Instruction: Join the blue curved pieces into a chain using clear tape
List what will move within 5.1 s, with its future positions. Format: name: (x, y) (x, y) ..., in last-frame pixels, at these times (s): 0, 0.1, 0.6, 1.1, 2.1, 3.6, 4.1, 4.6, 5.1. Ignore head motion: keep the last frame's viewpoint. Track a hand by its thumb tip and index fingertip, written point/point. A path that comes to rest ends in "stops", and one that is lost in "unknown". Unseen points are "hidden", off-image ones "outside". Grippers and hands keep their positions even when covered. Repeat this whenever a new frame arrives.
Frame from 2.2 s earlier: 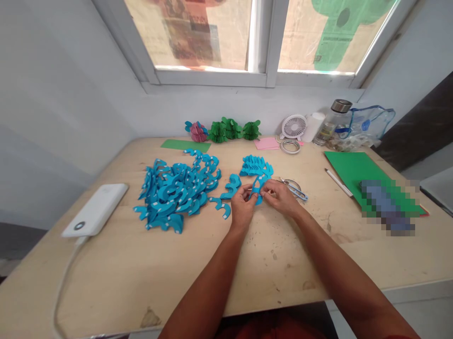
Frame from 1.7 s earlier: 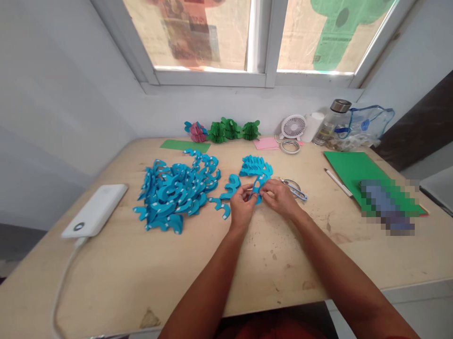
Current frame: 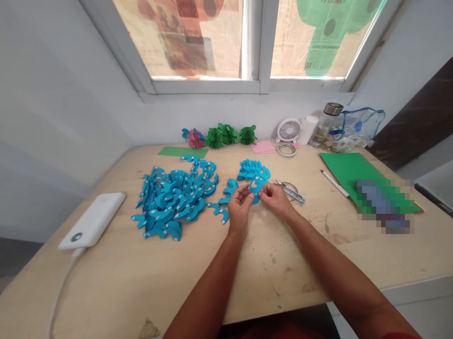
short chain of blue curved pieces: (256, 191) (256, 191) (256, 192) (257, 193) (252, 182) (263, 191) (263, 190) (261, 191) (261, 196)
thread snips: (293, 194) (293, 194) (293, 194) (293, 194) (293, 194) (293, 194) (293, 194) (293, 194) (281, 187)
left hand: (253, 193)/(248, 186) (246, 189)/(248, 185) (253, 193)/(250, 188) (256, 197)/(253, 188) (242, 189)/(239, 184) (260, 197)/(257, 188) (265, 196)/(264, 187) (265, 198)/(264, 191) (263, 199)/(260, 192)
right hand: (259, 195)/(262, 198) (260, 194)/(265, 197) (258, 195)/(263, 198) (264, 185)/(261, 189) (274, 178)/(269, 178) (266, 183)/(267, 195) (261, 187)/(269, 198) (259, 188)/(265, 200) (285, 184)/(281, 184)

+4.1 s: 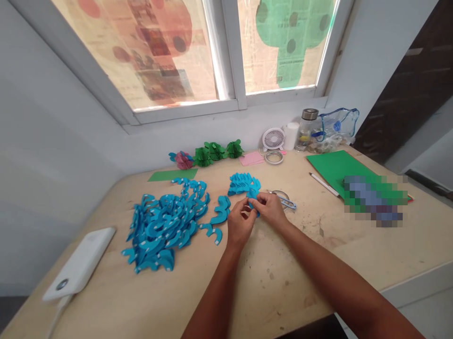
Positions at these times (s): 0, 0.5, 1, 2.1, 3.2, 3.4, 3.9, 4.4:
thread snips: (286, 202) (286, 202) (272, 196) (260, 208) (252, 203) (253, 203) (252, 204) (256, 208)
left hand: (255, 209)/(253, 199) (255, 210)/(254, 203) (254, 211)/(251, 205) (250, 207)/(251, 203) (250, 209)/(253, 206) (251, 210)/(254, 209) (252, 209)/(254, 205) (248, 208)/(250, 202)
right hand: (250, 200)/(259, 209) (248, 202)/(255, 213) (276, 192)/(272, 192) (255, 200)/(259, 203) (249, 202)/(251, 205) stops

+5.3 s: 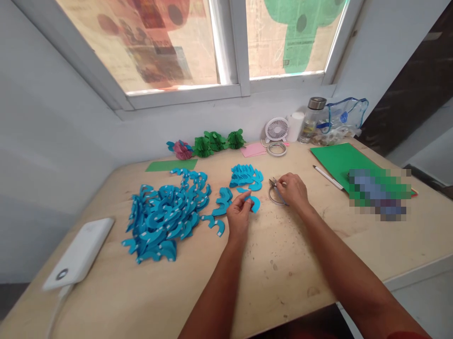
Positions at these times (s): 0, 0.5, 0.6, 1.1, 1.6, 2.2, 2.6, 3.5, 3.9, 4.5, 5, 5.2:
short chain of blue curved pieces: (252, 200) (257, 202) (258, 202) (255, 206) (254, 208) (251, 210) stops
left hand: (251, 200)/(251, 192) (256, 205)/(245, 187) (257, 206)/(246, 187) (252, 198)/(251, 198) (256, 201)/(254, 203) stops
right hand: (278, 183)/(278, 187) (258, 192)/(258, 196) (257, 192)/(258, 197) (254, 195)/(255, 200) (256, 193)/(254, 196) (254, 198)/(251, 198) (254, 199)/(252, 198) (254, 199)/(252, 200) (254, 201)/(253, 201) (254, 201)/(253, 202) (255, 201)/(253, 202) (255, 200)/(252, 197)

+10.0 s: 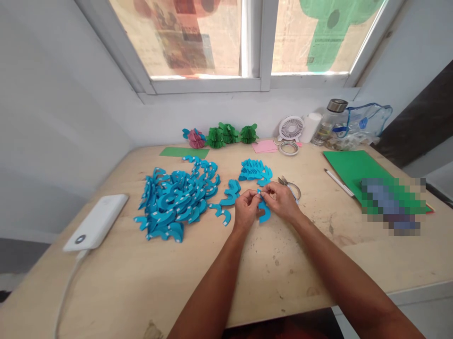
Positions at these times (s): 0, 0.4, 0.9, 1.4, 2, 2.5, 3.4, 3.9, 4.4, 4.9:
short chain of blue curved pieces: (263, 204) (264, 206) (263, 206) (264, 208) (268, 203) (271, 198) (264, 197) (264, 197) (266, 195) (265, 193)
left hand: (261, 196)/(261, 200) (265, 195)/(263, 200) (263, 194)/(261, 199) (264, 195)/(262, 200) (264, 195)/(262, 199) (268, 199)/(263, 188) (264, 199)/(264, 192) (262, 197)/(264, 188) (265, 199)/(266, 192) (266, 198)/(262, 186)
right hand: (263, 195)/(263, 196) (262, 193)/(264, 196) (264, 190)/(265, 196) (264, 190)/(266, 193) (264, 190)/(265, 195) (268, 186)/(269, 191) (263, 191)/(262, 193) (264, 189)/(261, 194) stops

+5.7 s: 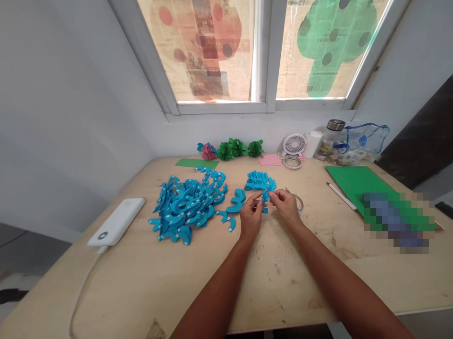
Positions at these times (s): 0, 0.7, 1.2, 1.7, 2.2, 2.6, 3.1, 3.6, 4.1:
thread snips: (290, 196) (290, 196) (290, 196) (293, 194) (324, 185) (334, 183) (315, 172) (310, 173) (305, 179)
thin roll of clear tape: (295, 202) (295, 202) (295, 202) (295, 202) (296, 204) (290, 194) (283, 191) (274, 187) (274, 185)
left hand: (263, 202)/(262, 194) (265, 201)/(265, 195) (263, 202)/(261, 203) (262, 207)/(259, 198) (287, 217)/(291, 211) (288, 208)/(291, 209) (281, 205)/(283, 204) (275, 200)/(281, 190) (271, 197)/(272, 187)
right hand: (269, 193)/(270, 200) (270, 195)/(271, 201) (288, 186)/(285, 190) (288, 199)/(290, 195) (314, 180)/(311, 180) (310, 180)/(308, 178) (291, 186)/(292, 186) (288, 186)/(289, 188) (296, 180)/(284, 189)

